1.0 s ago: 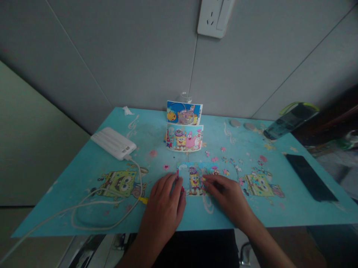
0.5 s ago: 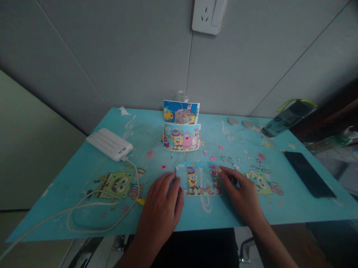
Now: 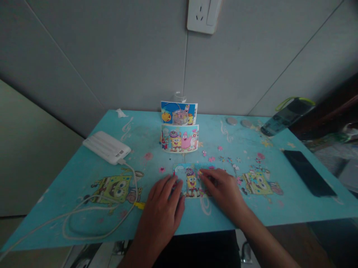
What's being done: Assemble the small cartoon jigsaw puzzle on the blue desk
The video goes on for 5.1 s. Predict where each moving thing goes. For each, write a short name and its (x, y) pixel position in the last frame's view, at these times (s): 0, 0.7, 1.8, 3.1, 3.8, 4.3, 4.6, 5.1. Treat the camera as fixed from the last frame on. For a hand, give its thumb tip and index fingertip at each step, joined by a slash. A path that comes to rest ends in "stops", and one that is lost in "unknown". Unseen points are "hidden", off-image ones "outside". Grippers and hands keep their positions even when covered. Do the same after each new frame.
left hand: (181, 197)/(184, 183) (182, 197)/(186, 184) (182, 197)/(185, 185) (180, 198)/(183, 186) (180, 199)/(183, 188) stops
right hand: (203, 176)/(199, 172) (201, 178)/(197, 172) (198, 181)/(197, 174) (235, 169)/(232, 166) (255, 174)/(254, 172) (255, 175)/(253, 171) (255, 175)/(256, 173) (250, 171)/(248, 169)

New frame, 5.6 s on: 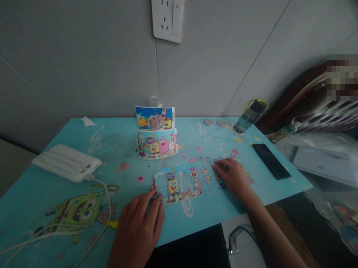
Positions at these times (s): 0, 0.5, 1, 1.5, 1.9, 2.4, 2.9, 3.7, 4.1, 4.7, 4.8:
small jigsaw piece with white back: hidden (211, 166) (194, 176) (181, 203) (175, 210) (171, 214) (169, 211) stops
small printed jigsaw piece: hidden hidden hidden hidden hidden hidden (220, 166) (196, 178) (192, 178) stops
left hand: (160, 206)/(162, 197) (161, 206)/(164, 197) (161, 206)/(163, 197) (166, 211)/(169, 197) (171, 222)/(178, 210) (171, 216)/(172, 208) (169, 214)/(171, 204) stops
right hand: (215, 166)/(215, 165) (215, 169)/(212, 169) (198, 182)/(193, 180) (186, 208)/(178, 204) (177, 214)/(171, 200) (221, 167)/(221, 164) (222, 166)/(223, 165) (199, 179)/(195, 174) (201, 184)/(191, 178) stops

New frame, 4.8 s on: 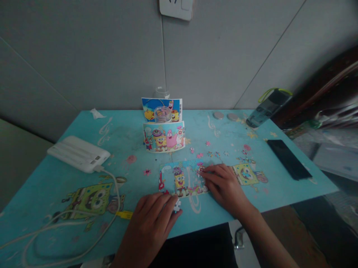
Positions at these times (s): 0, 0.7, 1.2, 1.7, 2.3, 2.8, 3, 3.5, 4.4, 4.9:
small jigsaw piece with white back: (177, 205) (177, 205) (178, 206) (177, 206) (177, 212) (208, 180) (203, 179) (201, 180) hidden hidden
left hand: (176, 208)/(179, 198) (177, 209)/(179, 199) (177, 209)/(179, 199) (179, 210)/(178, 199) (179, 213)/(176, 207) (179, 210)/(181, 202) (178, 209)/(181, 204) (178, 209)/(182, 204) (165, 200)/(166, 189) (167, 199)/(168, 186)
right hand: (209, 181)/(199, 175) (207, 183)/(198, 177) (208, 183)/(199, 179) (210, 183)/(201, 178) (180, 210)/(176, 208) (210, 178)/(209, 179) (206, 179)/(205, 181) (205, 180)/(203, 181) (204, 191)/(198, 185) (201, 187)/(197, 180)

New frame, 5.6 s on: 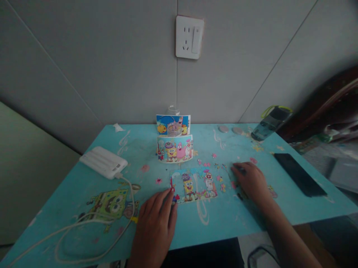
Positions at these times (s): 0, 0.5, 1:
small bluish jigsaw piece: (231, 165) (210, 171) (176, 201)
left hand: (174, 206)/(175, 192) (175, 206)/(176, 191) (173, 205)/(177, 200)
right hand: (233, 168)/(233, 165) (213, 174)/(208, 168) (184, 205)/(175, 208)

